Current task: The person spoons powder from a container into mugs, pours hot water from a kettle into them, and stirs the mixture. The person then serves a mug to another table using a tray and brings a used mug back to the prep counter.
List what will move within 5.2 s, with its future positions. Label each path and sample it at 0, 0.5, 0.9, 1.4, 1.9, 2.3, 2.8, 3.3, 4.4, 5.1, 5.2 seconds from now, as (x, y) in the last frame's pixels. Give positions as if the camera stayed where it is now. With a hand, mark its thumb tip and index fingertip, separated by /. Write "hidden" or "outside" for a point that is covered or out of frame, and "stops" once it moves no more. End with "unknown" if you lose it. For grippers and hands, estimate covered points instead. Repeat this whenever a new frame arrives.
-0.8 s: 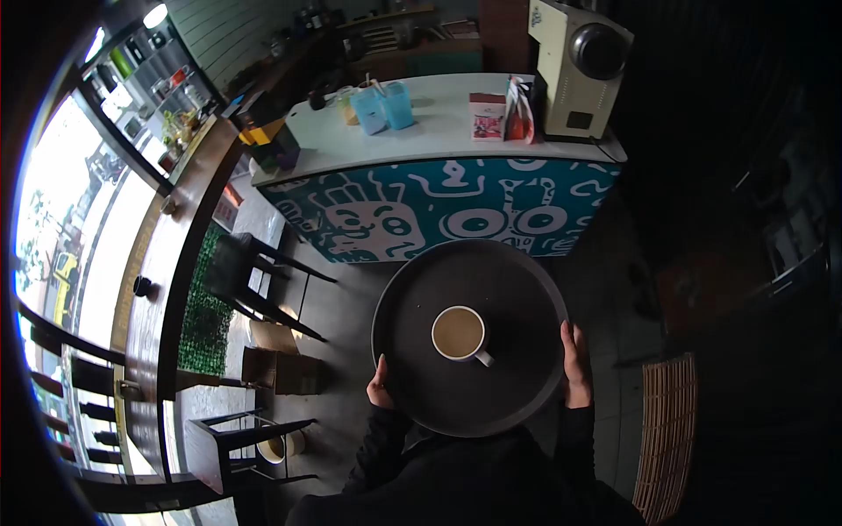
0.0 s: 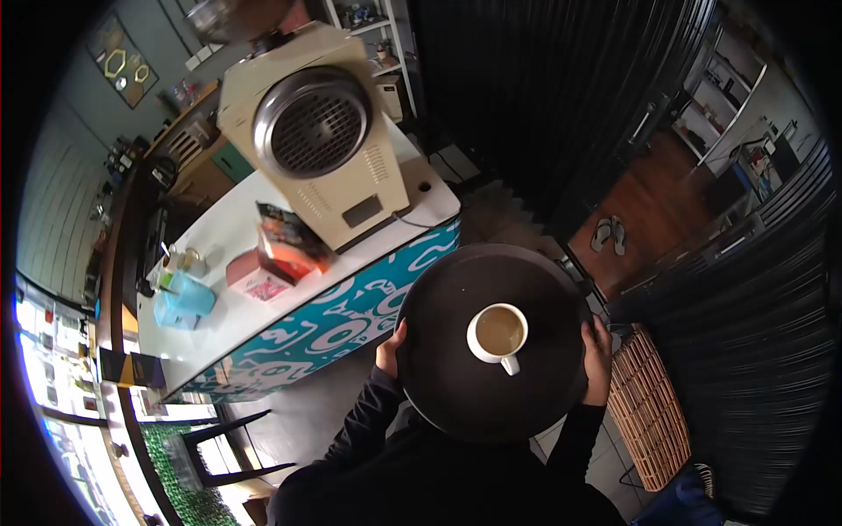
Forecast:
round dark serving tray: (496, 343) (572, 191) (567, 124) (507, 77) (448, 60) (398, 44) (322, 60) (272, 96) (243, 117) stops
white mug with coffee: (497, 334) (574, 198) (568, 132) (506, 82) (445, 64) (397, 50) (322, 67) (273, 105) (242, 117) (230, 124) (223, 131)
left hand: (397, 325)/(420, 313) (487, 195)/(489, 192) (504, 126)/(511, 127) (458, 90)/(465, 88) (410, 81)/(414, 79) (372, 73)/(374, 74) (306, 89)/(308, 92) (258, 119)/(266, 123) (233, 140)/(241, 146) (228, 146)/(232, 151) (226, 151)/(229, 155)
right hand: (586, 321)/(584, 313) (632, 196)/(633, 195) (614, 129)/(615, 128) (542, 69)/(543, 72) (469, 47)/(468, 48) (410, 29)/(407, 31) (333, 46)/(330, 50) (288, 85)/(286, 86) (250, 111)/(248, 111) (235, 122)/(238, 122) (228, 128)/(231, 127)

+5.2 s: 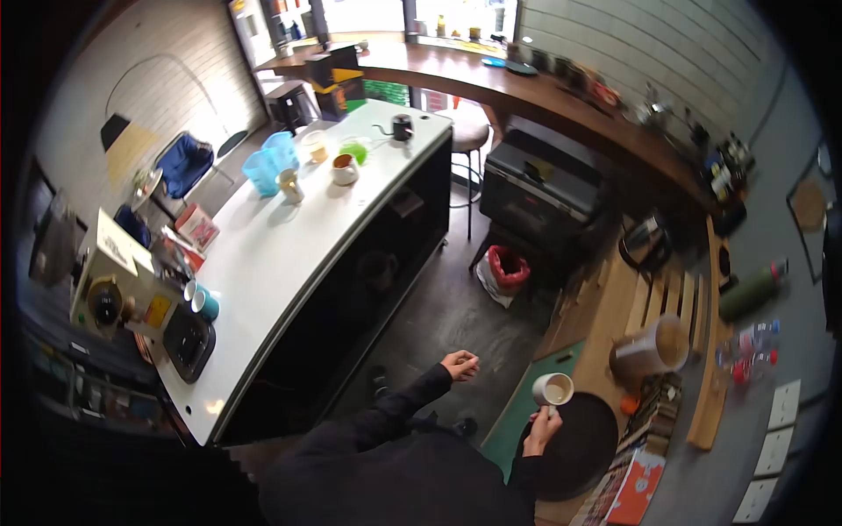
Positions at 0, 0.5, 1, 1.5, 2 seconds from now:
white mug with coffee: (554, 391) (325, 290) (242, 279) (220, 247) (212, 247)
left hand: (475, 358)/(476, 359) (308, 306)/(306, 291) (237, 307)/(233, 297) (230, 285)/(227, 282) (228, 276)/(226, 273)
right hand: (545, 404)/(539, 409) (333, 308)/(336, 318) (251, 280)/(256, 294) (228, 248)/(234, 259) (218, 249)/(221, 260)

